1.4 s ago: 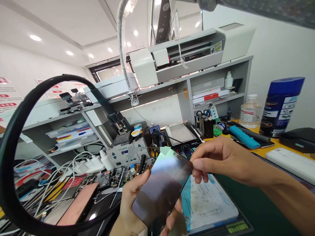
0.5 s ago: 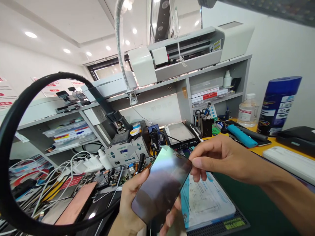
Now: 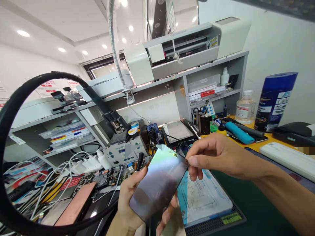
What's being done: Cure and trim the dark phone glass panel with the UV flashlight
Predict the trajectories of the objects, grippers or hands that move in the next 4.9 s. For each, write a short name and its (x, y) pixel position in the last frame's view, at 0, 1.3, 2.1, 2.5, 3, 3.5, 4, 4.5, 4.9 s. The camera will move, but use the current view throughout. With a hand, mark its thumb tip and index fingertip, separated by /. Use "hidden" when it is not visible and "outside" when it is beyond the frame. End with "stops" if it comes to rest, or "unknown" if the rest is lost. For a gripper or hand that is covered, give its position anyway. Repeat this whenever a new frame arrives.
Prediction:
dark phone glass panel: (159, 185) (161, 184) (167, 197) (167, 191) (163, 170) (160, 168) stops
left hand: (147, 167)/(176, 203) (145, 175)/(176, 184) (149, 200)/(182, 183) (162, 196)/(175, 168) (170, 177)/(159, 153) (165, 175)/(151, 152) (167, 176)/(153, 152) stops
right hand: (189, 165)/(191, 174) (188, 160)/(188, 166) (182, 164)/(184, 170) (184, 146)/(178, 142) (177, 156)/(175, 168) (177, 152)/(173, 164) (176, 149)/(176, 164) stops

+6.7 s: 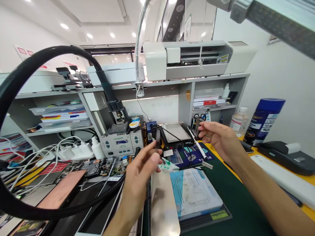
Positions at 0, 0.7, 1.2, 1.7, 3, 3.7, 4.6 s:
dark phone glass panel: (158, 147) (144, 160) (144, 161) (142, 162) (133, 156) (114, 152) (113, 152)
left hand: (156, 153)/(157, 144) (142, 148)/(153, 140) (141, 148)/(153, 142) (140, 149)/(152, 142) (129, 144)/(142, 135) (106, 141)/(121, 136) (104, 141)/(117, 133)
right hand: (203, 124)/(200, 126) (203, 155)/(204, 155) (206, 156)/(207, 155) (201, 148)/(203, 145) (189, 153)/(189, 150) (149, 116)/(152, 115) unknown

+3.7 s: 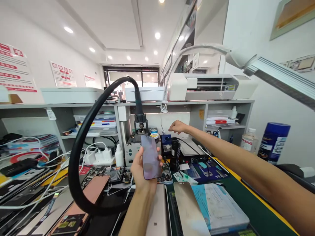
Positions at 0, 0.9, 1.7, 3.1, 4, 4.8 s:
dark phone glass panel: (150, 157) (149, 157) (143, 157) (149, 158) (162, 162) (172, 173)
left hand: (144, 147)/(155, 144) (142, 147)/(151, 141) (136, 148)/(147, 145) (143, 148)/(153, 147) (157, 150)/(167, 146) (170, 159)/(177, 157)

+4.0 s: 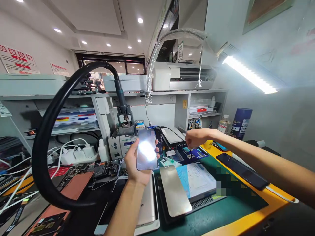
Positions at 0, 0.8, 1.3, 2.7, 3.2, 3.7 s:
dark phone glass panel: (147, 149) (157, 159) (158, 159) (162, 153) (172, 149) (174, 149)
thin metal tweezers: hidden (196, 159) (196, 159) (191, 162) (192, 161) (193, 153)
left hand: (141, 139)/(151, 135) (155, 146)/(162, 144) (156, 146)/(161, 144) (155, 143)/(165, 141) (175, 155)/(171, 141) (175, 155)/(173, 142)
right hand: (186, 147)/(185, 144) (200, 159)/(205, 162) (200, 155)/(200, 155) (201, 163)/(201, 163) (200, 161)/(202, 159) (197, 149)/(199, 151)

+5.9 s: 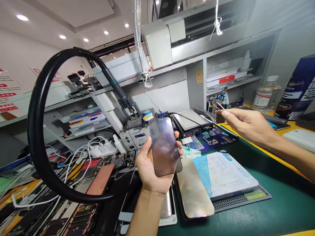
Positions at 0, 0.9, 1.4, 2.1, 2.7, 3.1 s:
thin metal tweezers: (221, 109) (230, 135) (224, 145) (224, 150) hidden hidden
right hand: (223, 113)/(219, 119) (214, 124)/(217, 128) (207, 134)/(207, 131) (211, 138)/(210, 135) (212, 142)/(210, 138) (212, 139)/(211, 136)

